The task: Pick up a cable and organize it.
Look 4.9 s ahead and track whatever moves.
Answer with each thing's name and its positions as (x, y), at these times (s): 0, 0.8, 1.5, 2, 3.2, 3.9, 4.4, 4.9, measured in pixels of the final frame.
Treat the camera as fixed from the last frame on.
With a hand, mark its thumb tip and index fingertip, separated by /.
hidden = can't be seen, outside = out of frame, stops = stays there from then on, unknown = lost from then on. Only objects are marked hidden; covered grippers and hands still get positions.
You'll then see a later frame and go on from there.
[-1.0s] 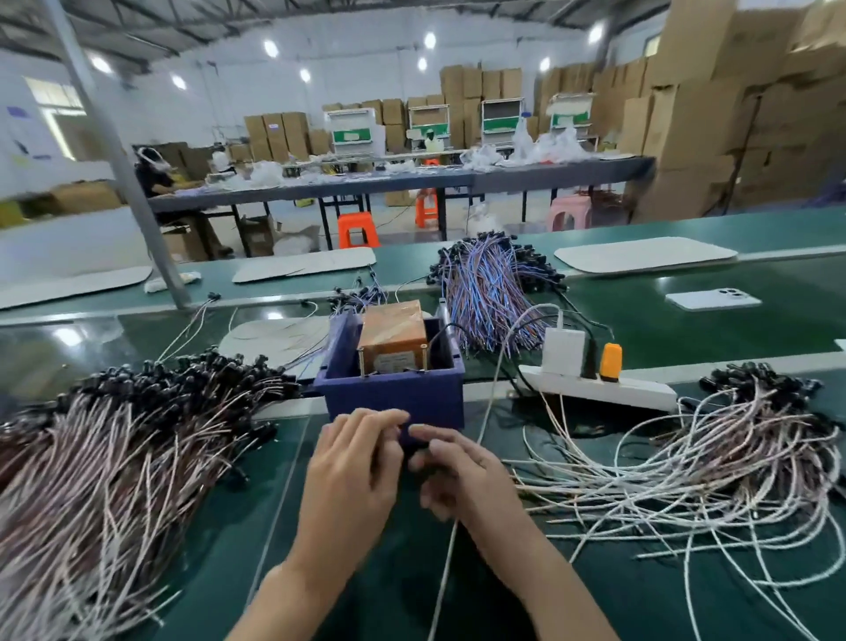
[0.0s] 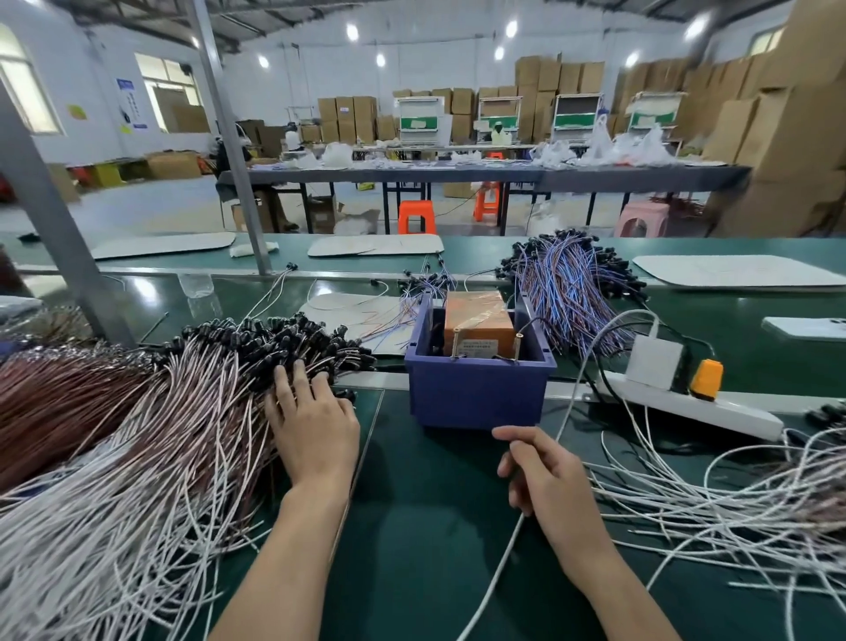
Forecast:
white and brown cable with black indicator light: hidden hidden (369, 350) (563, 467) (471, 418) (483, 403) (462, 458) (478, 463)
left hand: (334, 403)/(317, 381) (333, 412)/(328, 400) (368, 383)/(366, 357) (548, 486)/(566, 470) (461, 422)/(478, 404) (438, 386)/(462, 386) (359, 359)/(382, 361) (392, 396)/(380, 443)
right hand: (512, 443)/(491, 436) (511, 440)/(489, 432) (515, 439)/(493, 429) (638, 399)/(580, 411) (484, 441)/(473, 431) (502, 429)/(489, 408) (494, 436)/(478, 425) (549, 399)/(543, 399)

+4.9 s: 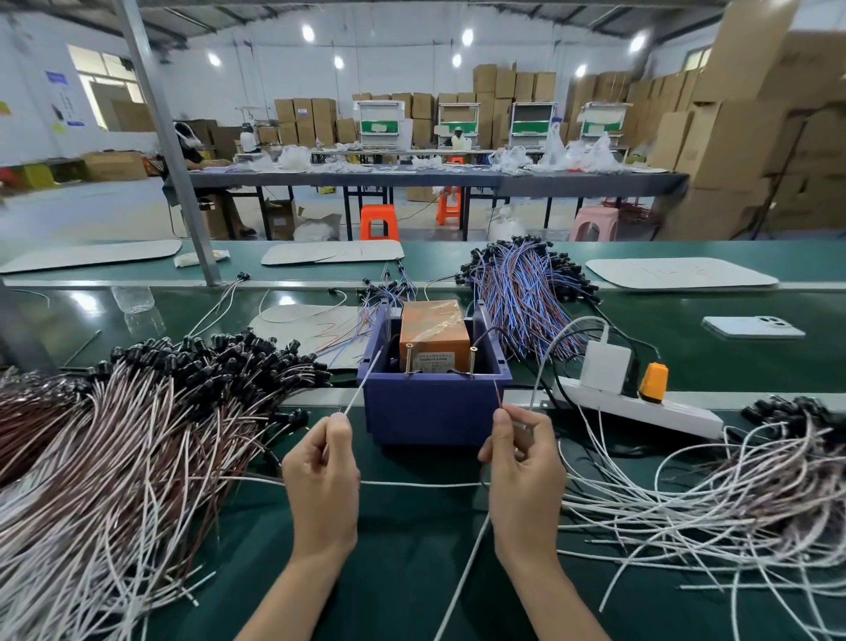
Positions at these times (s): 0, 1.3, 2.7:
white and brown cable with black indicator light: (434, 485) (432, 478) (612, 491)
left hand: (342, 420)/(329, 470) (367, 424)/(346, 473) (613, 488)/(613, 475)
right hand: (504, 413)/(498, 414) (481, 398)/(480, 398) (756, 373)/(734, 374)

